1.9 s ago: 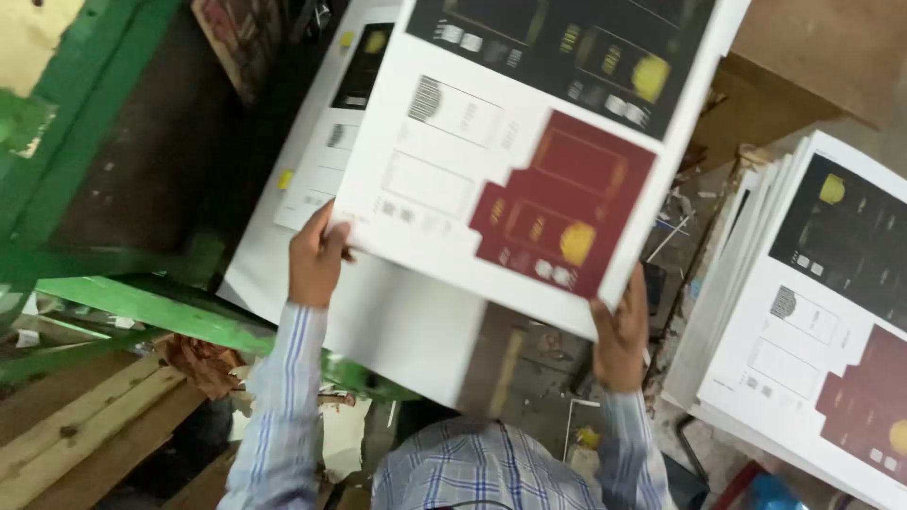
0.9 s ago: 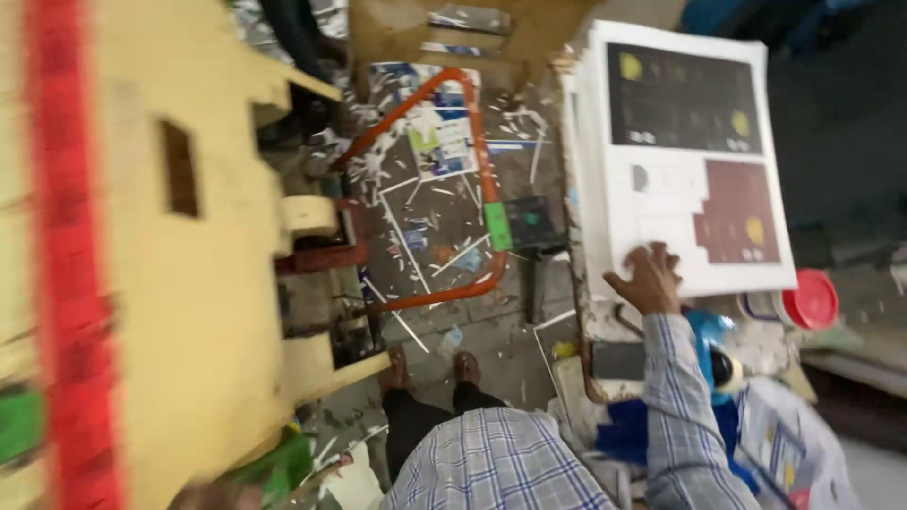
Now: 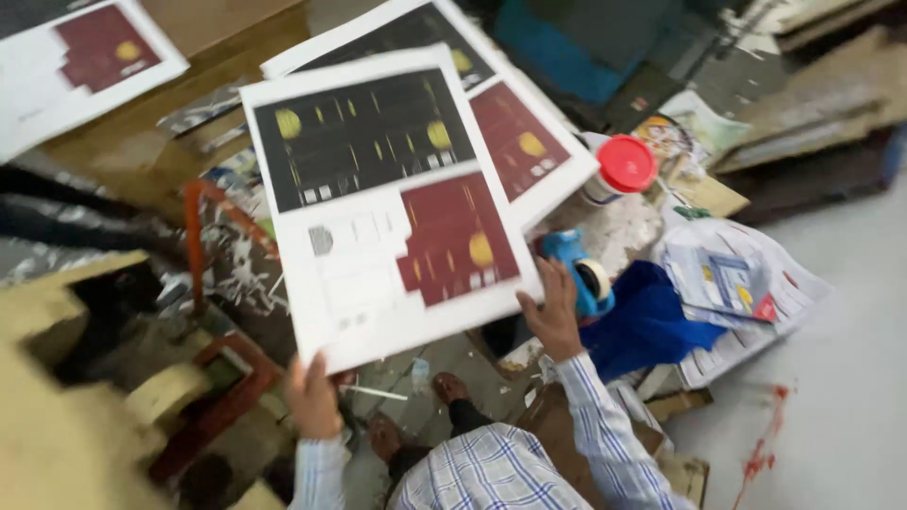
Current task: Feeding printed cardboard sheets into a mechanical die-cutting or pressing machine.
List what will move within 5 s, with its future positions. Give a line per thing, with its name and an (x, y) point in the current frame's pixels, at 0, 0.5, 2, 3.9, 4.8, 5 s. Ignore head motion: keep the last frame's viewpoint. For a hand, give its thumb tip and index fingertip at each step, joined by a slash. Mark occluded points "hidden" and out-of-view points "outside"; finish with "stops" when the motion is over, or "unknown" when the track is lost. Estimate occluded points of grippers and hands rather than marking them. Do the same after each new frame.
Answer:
printed cardboard sheet: (385, 205) outside hidden (43, 36) stops
printed cardboard sheet: (489, 106) (489, 106) (430, 128) hidden hidden hidden
printed cardboard sheet: hidden hidden hidden (416, 129) (412, 154) (408, 188)
left hand: (319, 353)/(324, 343) outside (428, 285)/(432, 274) outside (389, 295)/(399, 287) (392, 338)/(405, 329)
right hand: (519, 296)/(537, 265) (262, 412)/(250, 353) (435, 258)/(445, 246) (417, 272)/(435, 239) (343, 231)/(339, 107) (299, 234)/(285, 118)

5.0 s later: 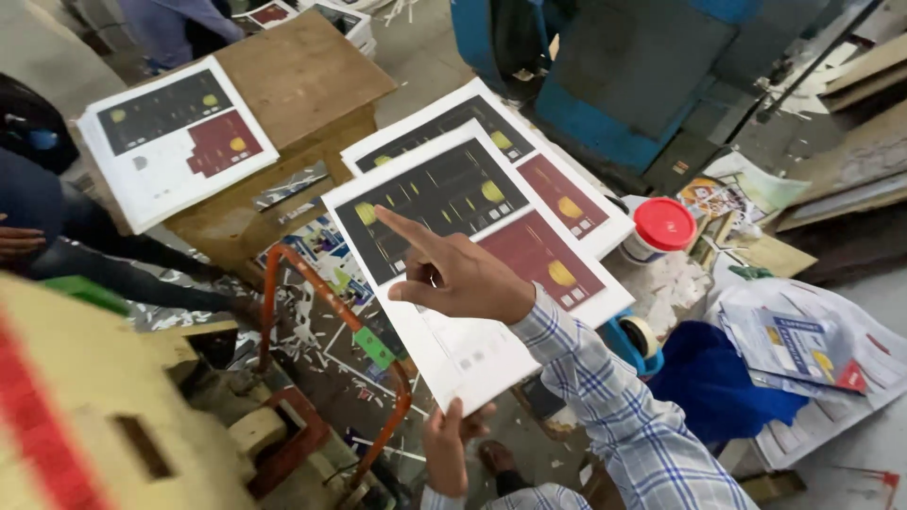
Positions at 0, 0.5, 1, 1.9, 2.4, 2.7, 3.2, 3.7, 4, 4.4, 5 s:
printed cardboard sheet: (468, 255) (454, 303) (455, 308) (446, 306) (179, 393) (32, 466) (141, 441) hidden hidden hidden (154, 177)
printed cardboard sheet: (531, 163) (531, 163) (531, 163) (531, 163) (531, 163) (531, 163) (531, 163) (531, 163) (504, 188) (465, 225) (184, 364)
left hand: (453, 398)/(464, 388) (435, 457)/(406, 431) (416, 469)/(385, 440) (371, 454)/(336, 427) outside outside outside outside (415, 420)/(411, 397) (409, 380)/(416, 372) outside
right hand: (389, 301)/(381, 208) (310, 305)/(301, 228) (357, 332)/(331, 288) (578, 380)/(577, 361) (372, 438)/(372, 390) (192, 486)/(168, 442) (204, 491)/(177, 470) (490, 343)/(499, 313) (484, 337)/(487, 319) (559, 344)/(571, 321) (297, 480)/(270, 431)

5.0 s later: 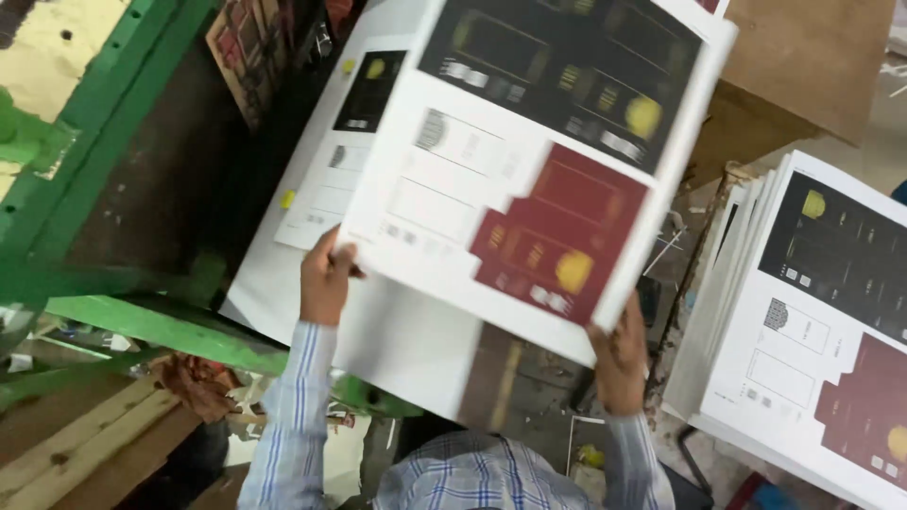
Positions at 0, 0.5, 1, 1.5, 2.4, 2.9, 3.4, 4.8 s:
printed cardboard sheet: (531, 149) (429, 144) hidden hidden (696, 4) stops
printed cardboard sheet: (829, 319) (829, 319) (829, 319) outside (493, 100) (419, 149) hidden outside
printed cardboard sheet: hidden hidden hidden hidden (868, 312) (868, 312) (868, 312) (508, 135)
left hand: (354, 248)/(354, 223) (298, 229)/(299, 218) unknown
right hand: (584, 326)/(613, 281) (500, 258)/(512, 219) (739, 405)/(776, 409) (769, 403)/(781, 403) (563, 265)/(599, 228) (482, 248)/(497, 206) (741, 399)/(781, 401) (575, 289)/(606, 253)

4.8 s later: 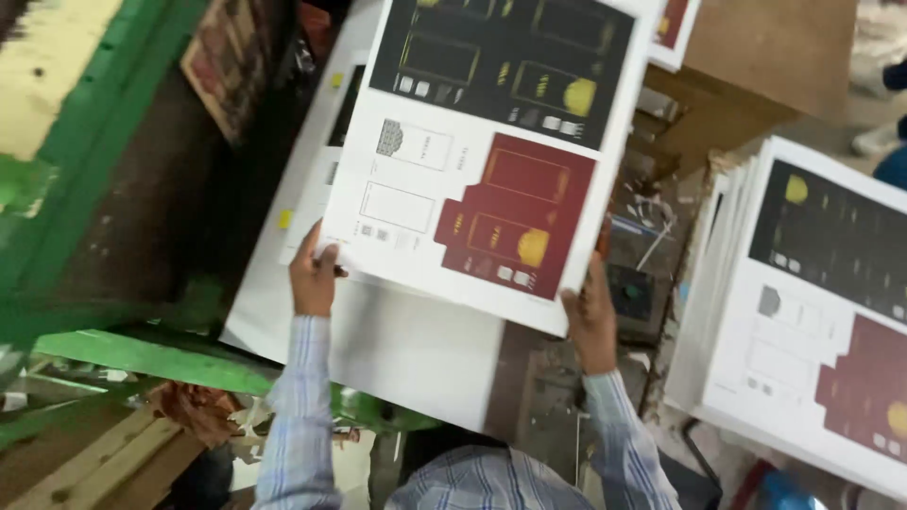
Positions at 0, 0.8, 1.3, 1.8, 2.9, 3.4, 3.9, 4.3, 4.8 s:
printed cardboard sheet: (482, 142) (234, 140) (234, 140) (234, 140) (234, 140) hidden hidden hidden hidden
printed cardboard sheet: (822, 305) (822, 305) (822, 305) outside (407, 134) hidden hidden hidden hidden
printed cardboard sheet: hidden hidden hidden outside outside outside (867, 370) (754, 355) (452, 223)
left hand: (335, 245)/(321, 220) (328, 393)/(348, 371) (631, 351)/(639, 348) (649, 332)/(653, 331) (281, 218)/(280, 206) unknown
right hand: (562, 290)/(593, 253) (705, 232)/(694, 211) (765, 354)/(778, 349) (821, 485)/(879, 490) (492, 253)/(490, 220) (745, 414)/(782, 413) (790, 421)/(802, 419) outside (574, 343)/(616, 304)

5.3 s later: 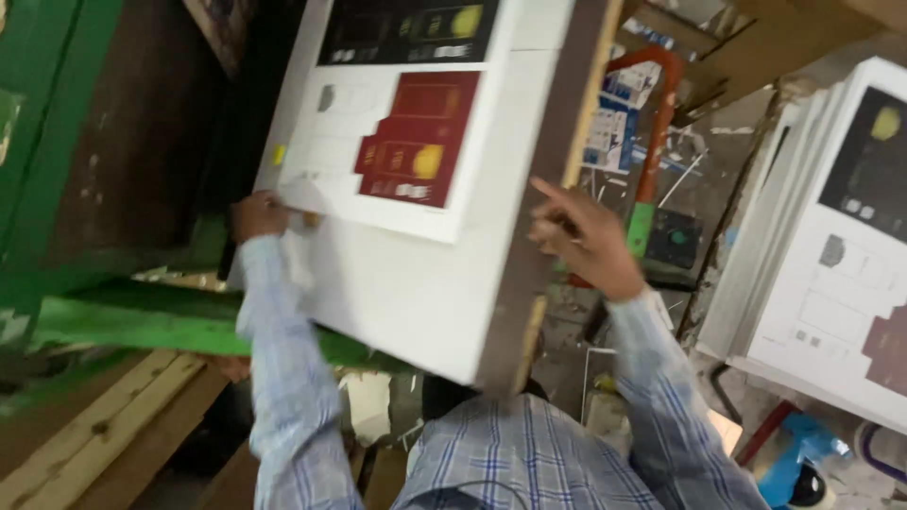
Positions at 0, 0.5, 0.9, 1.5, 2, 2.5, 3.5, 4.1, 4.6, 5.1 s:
printed cardboard sheet: (397, 85) hidden hidden hidden hidden outside outside hidden hidden hidden
printed cardboard sheet: (850, 241) (850, 241) outside outside (522, 35) outside stops
printed cardboard sheet: hidden hidden hidden outside outside outside outside (626, 77) (451, 69) hidden
left hand: (278, 198)/(275, 188) (480, 290)/(487, 280) (760, 360)/(763, 353) (637, 308)/(640, 277) (375, 156)/(365, 131) (278, 213)/(275, 197) (774, 315)/(774, 315) (424, 198)/(416, 154) (312, 174)/(311, 162) unknown
right hand: (549, 229)/(545, 190) (781, 368)/(819, 368) (787, 351)/(801, 350) (767, 435)/(793, 412) (592, 187)/(623, 150) (695, 241)/(711, 215) (897, 417)/outside (690, 286)/(727, 242) (538, 189)/(549, 153) (792, 338)/(843, 330)

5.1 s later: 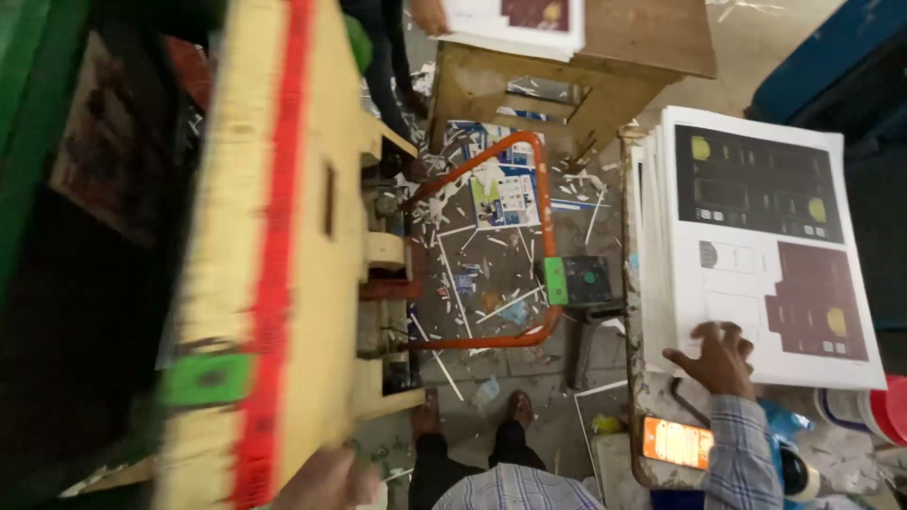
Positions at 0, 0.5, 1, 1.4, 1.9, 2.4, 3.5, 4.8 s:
printed cardboard sheet: (765, 244) (758, 253) (733, 253) (519, 211) (323, 187) hidden hidden (498, 20)
printed cardboard sheet: hidden hidden (739, 239) (739, 239) (739, 239) (739, 239) (623, 262) hidden
right hand: (666, 351)/(699, 332) (666, 352)/(681, 350) (756, 390)/(782, 378) (614, 373)/(619, 337) (412, 293)/(414, 250) (653, 338)/(688, 323) (669, 421)/(681, 399) (672, 337)/(708, 321)

